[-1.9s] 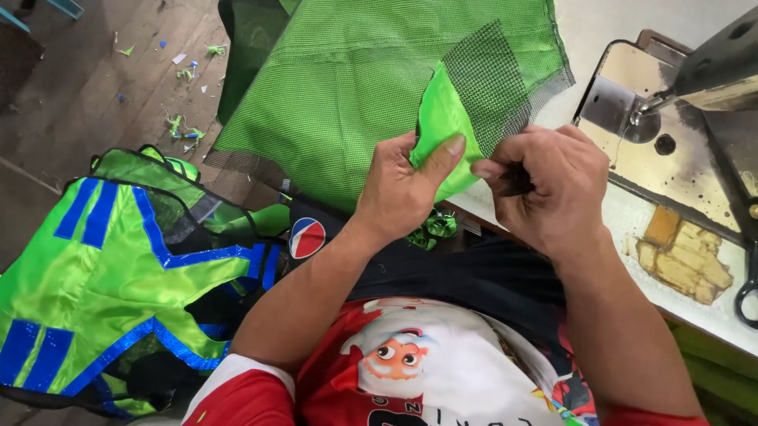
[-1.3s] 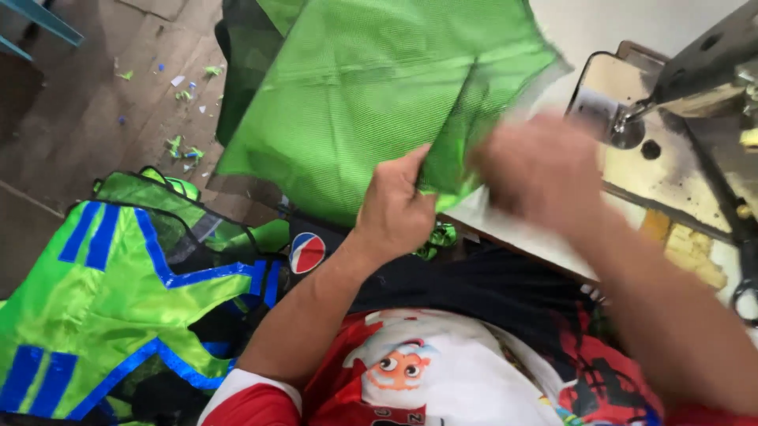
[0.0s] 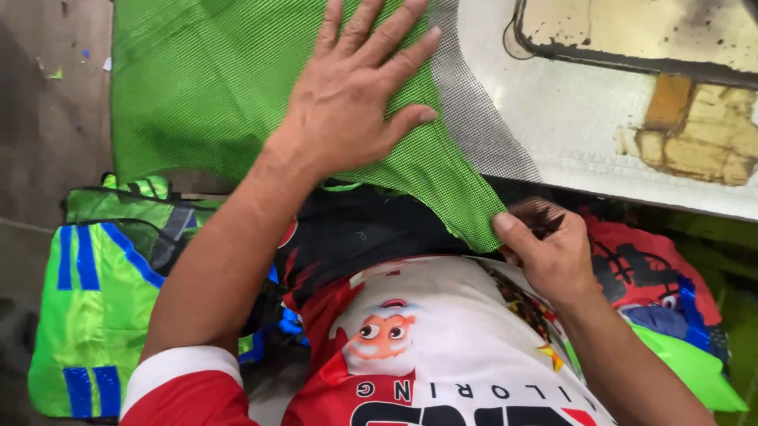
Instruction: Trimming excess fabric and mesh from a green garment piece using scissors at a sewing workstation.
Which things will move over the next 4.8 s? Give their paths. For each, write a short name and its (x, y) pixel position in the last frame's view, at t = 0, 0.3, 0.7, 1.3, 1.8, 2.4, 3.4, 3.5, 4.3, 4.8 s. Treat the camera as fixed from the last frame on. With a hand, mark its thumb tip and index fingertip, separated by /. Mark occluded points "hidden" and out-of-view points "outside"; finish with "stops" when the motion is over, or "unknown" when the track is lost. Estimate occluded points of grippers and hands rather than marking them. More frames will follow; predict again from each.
green satin and black mesh garment piece: (267, 77) (287, 83) (295, 79) (304, 65) (300, 62) (308, 66) (286, 88) (283, 86) (275, 4) (272, 44)
small dark thread snips: (545, 221) (542, 220) (547, 218) (549, 221) (561, 227) (583, 217) (591, 222) (579, 227) (571, 220) (600, 272)
left hand: (440, 114)/(442, 38) (458, 152)/(465, 153) (486, 153)/(459, 176) (476, 214)/(494, 214) (491, 246)/(495, 242) (420, 308)/(441, 300) (459, 276)/(460, 264) (454, 255)/(457, 233) (455, 220)/(408, 252) (449, 178)/(440, 194)
right hand: (499, 216)/(507, 239) (493, 216)/(497, 228) (498, 216)/(512, 242) (518, 216)/(504, 223) (526, 219)/(514, 237) (546, 201)/(522, 223) (530, 219)/(530, 211) (524, 228)/(524, 215) (511, 223)/(510, 230) (546, 261)/(548, 284)

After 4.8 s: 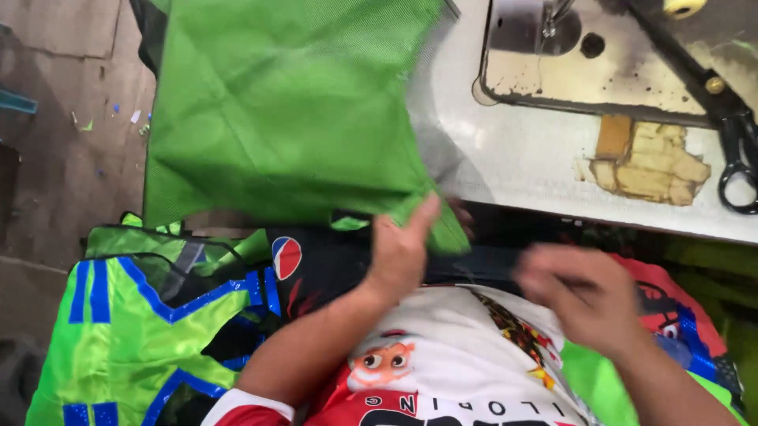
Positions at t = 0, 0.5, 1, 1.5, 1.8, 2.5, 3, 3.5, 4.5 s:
green satin and black mesh garment piece: (290, 101) (292, 100) (283, 106) (275, 104) (275, 104) (282, 106) (282, 103) (278, 103) (254, 91)
small dark thread snips: (577, 284) (512, 219) (523, 153) (469, 220) (489, 211) (474, 205) (486, 200) (477, 196) (538, 124)
left hand: (440, 206)/(433, 221) (436, 294)/(427, 270) (378, 177)/(383, 183) (381, 184)/(392, 184) (365, 172)/(373, 176) (403, 192)/(405, 188) (409, 195)/(414, 193) (404, 181)/(410, 185) (369, 172)/(350, 199)
right hand: (528, 276)/(533, 299) (469, 219)/(455, 217) (455, 137)/(457, 147) (418, 180)/(409, 172) (447, 215)/(441, 187) (428, 188)/(424, 191) (456, 193)/(456, 200) (423, 205)/(451, 183) (477, 106)/(488, 109)

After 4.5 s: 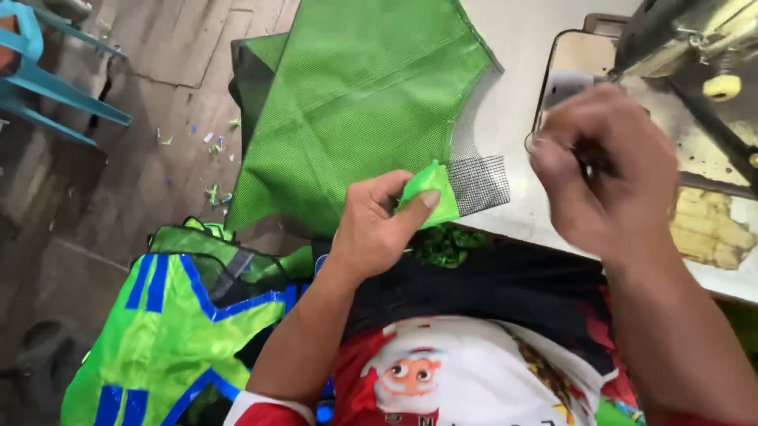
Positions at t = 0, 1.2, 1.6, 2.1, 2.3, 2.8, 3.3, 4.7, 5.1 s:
green satin and black mesh garment piece: (355, 112) (369, 114) (386, 127) (390, 128) (395, 125) (387, 127) (384, 127) (371, 132) (372, 137)
small dark thread snips: (592, 157) (562, 195) (610, 281) (609, 283) (607, 258) (550, 267) (576, 242) (583, 272) (601, 285)
left hand: (436, 186)/(416, 208) (474, 214)/(468, 195) (503, 255)/(507, 262) (495, 256)/(496, 264) (495, 253)/(499, 261) (491, 248)/(493, 259) (493, 247)/(491, 258) (506, 250)/(502, 255) (511, 252)/(505, 256)
right hand: (542, 138)/(549, 143) (487, 204)/(489, 200) (550, 255)/(533, 259) (548, 259)/(519, 258) (545, 247)/(520, 237) (518, 236)/(515, 246) (536, 245)/(509, 230) (528, 276)/(531, 267) (541, 290)/(543, 254)

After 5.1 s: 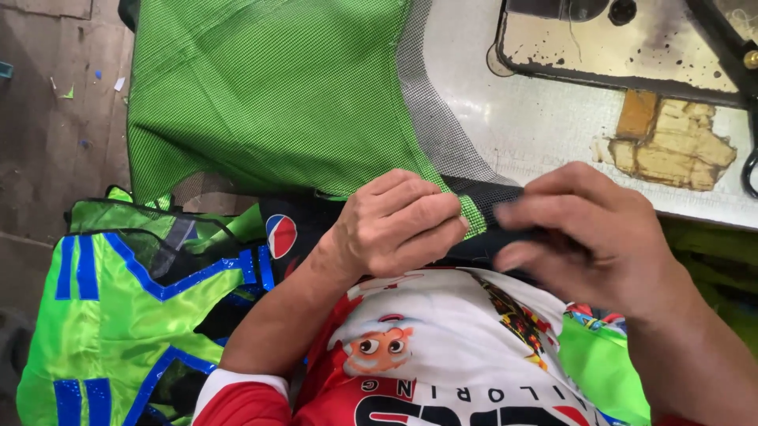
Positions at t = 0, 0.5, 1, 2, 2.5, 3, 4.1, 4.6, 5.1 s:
green satin and black mesh garment piece: (270, 83) (265, 85) (260, 88) (248, 74) (250, 74) (248, 64) (105, 203) outside (333, 177)
small dark thread snips: (568, 245) (574, 231) (549, 238) (513, 142) (496, 139) (549, 105) hidden hidden (505, 20)
left hand: (465, 219)/(460, 223) (463, 208)/(459, 219) (473, 217)/(460, 226) (371, 168)/(400, 162) (419, 187)/(417, 193) (409, 175)/(404, 192) unknown
right hand: (502, 255)/(503, 214) (517, 231)/(520, 237) (501, 232)/(505, 240) (449, 156)/(451, 159) (438, 135)/(443, 149) (462, 143)/(458, 104) (256, 43)/outside unknown

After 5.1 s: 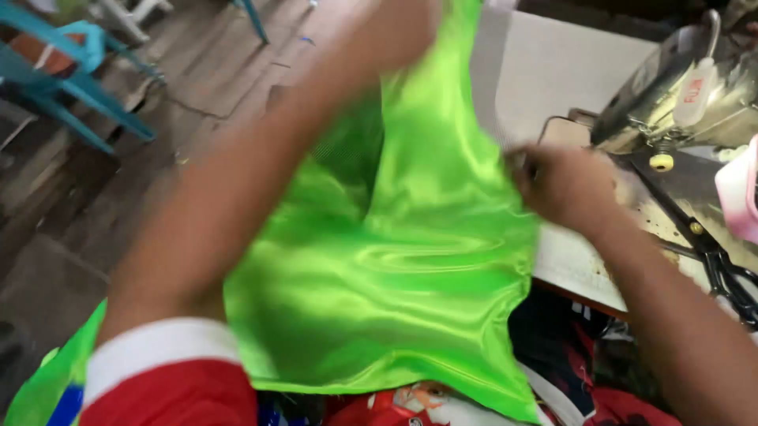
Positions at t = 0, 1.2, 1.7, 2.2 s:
green satin and black mesh garment piece: (397, 243) (425, 189) (415, 189) (425, 181)
left hand: (418, 30)/(409, 34) (471, 203)/(486, 172) (450, 160)/(470, 140) (462, 148)/(474, 125)

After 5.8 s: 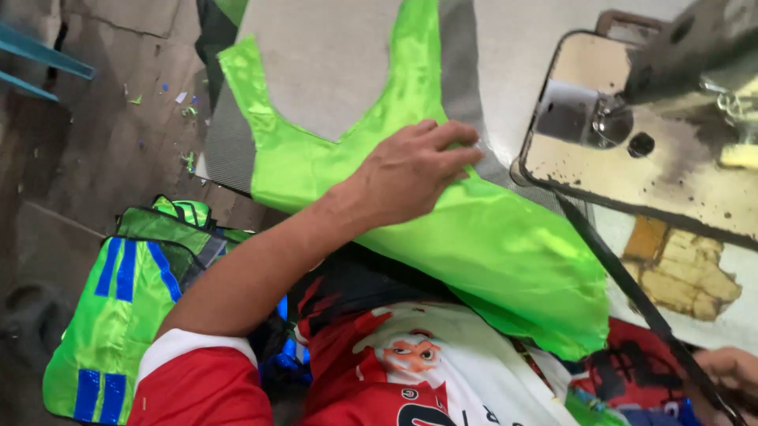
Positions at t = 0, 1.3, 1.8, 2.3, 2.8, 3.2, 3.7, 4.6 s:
green satin and black mesh garment piece: (403, 201) (410, 200) (409, 199) (403, 195) (422, 196) (429, 193) (434, 196) (442, 192)
large black tailor's scissors: (654, 317) (592, 246) (577, 255) (556, 256) (527, 295) (512, 275) (504, 279) (498, 261)
left hand: (462, 173)/(483, 153) (463, 164)/(461, 166) (457, 160)/(457, 165) stops
right hand: (705, 405)/(688, 365) (672, 334)/(675, 287) (638, 346)/(647, 297) (606, 348)/(626, 305) (596, 370)/(550, 382) (575, 348)/(512, 350) (554, 353)/(524, 375) (554, 342)/(498, 360)

